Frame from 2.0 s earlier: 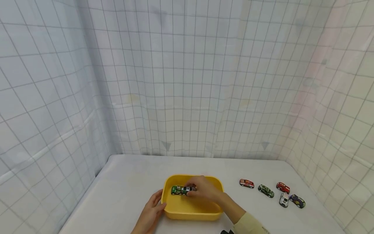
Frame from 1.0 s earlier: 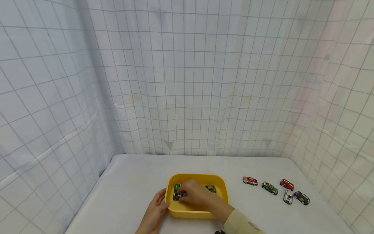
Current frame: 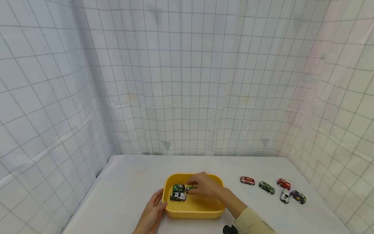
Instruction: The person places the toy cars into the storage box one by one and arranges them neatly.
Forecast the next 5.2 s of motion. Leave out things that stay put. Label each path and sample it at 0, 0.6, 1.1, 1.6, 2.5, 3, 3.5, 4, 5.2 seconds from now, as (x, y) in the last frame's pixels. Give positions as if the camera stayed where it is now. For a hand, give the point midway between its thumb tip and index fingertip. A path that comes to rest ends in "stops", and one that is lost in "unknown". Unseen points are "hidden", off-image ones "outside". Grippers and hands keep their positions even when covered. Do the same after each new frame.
red and white toy car: (247, 180) (247, 180) (247, 180) (247, 180) (247, 180) (247, 179) (247, 177) (244, 177) (226, 175)
right hand: (181, 188) (195, 184) (207, 179) (219, 176) (237, 178) (239, 180) (238, 178) (233, 177) (216, 176)

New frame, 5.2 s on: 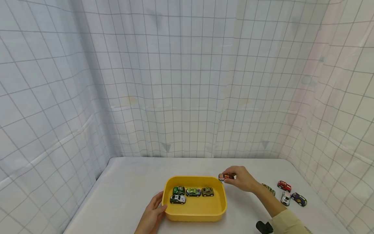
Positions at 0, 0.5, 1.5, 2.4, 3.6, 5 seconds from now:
red and white toy car: (226, 177) (213, 181) (193, 197) (194, 199) stops
right hand: (216, 178) (204, 183) (185, 198) (185, 199) (195, 191) (226, 185)

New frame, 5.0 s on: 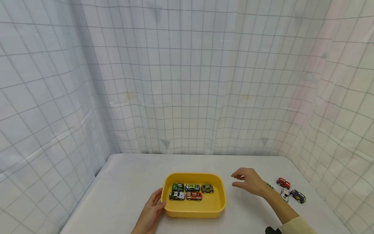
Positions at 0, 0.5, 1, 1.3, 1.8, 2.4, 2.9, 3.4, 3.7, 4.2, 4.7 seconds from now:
green and black toy car: (269, 187) (269, 187) (269, 187) (266, 186) (266, 185) (260, 178) (253, 177) (244, 176) (240, 177) (231, 178) (221, 181)
right hand: (225, 181) (243, 179) (257, 182) (259, 184) (259, 187) (254, 180) (246, 178) (236, 177) (232, 178) (223, 179) (213, 183)

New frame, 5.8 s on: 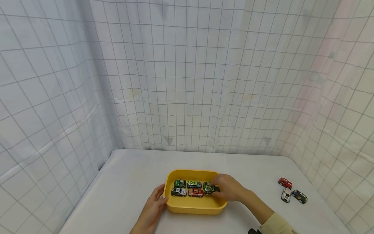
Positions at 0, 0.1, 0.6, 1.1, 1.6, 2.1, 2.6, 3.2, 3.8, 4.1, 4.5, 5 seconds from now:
right hand: (205, 190) (205, 191) (204, 192) (204, 188) (211, 183) (220, 180) (229, 178) (236, 179) (244, 182) (247, 183) (251, 182) (257, 183)

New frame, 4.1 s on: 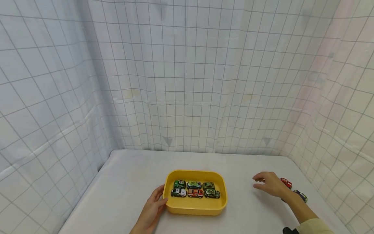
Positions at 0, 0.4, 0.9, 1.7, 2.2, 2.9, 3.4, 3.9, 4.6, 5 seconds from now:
dark blue and yellow toy car: (301, 196) (301, 196) (301, 196) (301, 196) (301, 196) (301, 196) (300, 194) (300, 190) (286, 183) (277, 181)
right hand: (247, 183) (251, 182) (257, 183) (271, 185) (280, 186) (287, 190) (287, 193) (286, 188) (273, 182) (264, 180)

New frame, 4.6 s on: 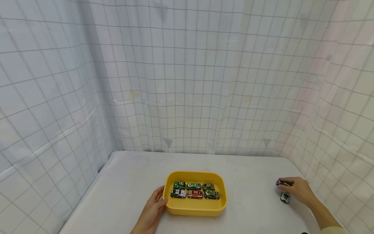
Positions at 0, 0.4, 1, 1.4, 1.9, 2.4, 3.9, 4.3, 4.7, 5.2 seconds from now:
dark blue and yellow toy car: (284, 183) (276, 181) (264, 179) (254, 178) (244, 178) (232, 178) (191, 191) (182, 195) (178, 197) (175, 201)
right hand: (272, 183) (263, 181) (251, 180) (242, 179) (232, 178) (220, 178) (179, 194) (169, 198) (166, 199) (167, 200)

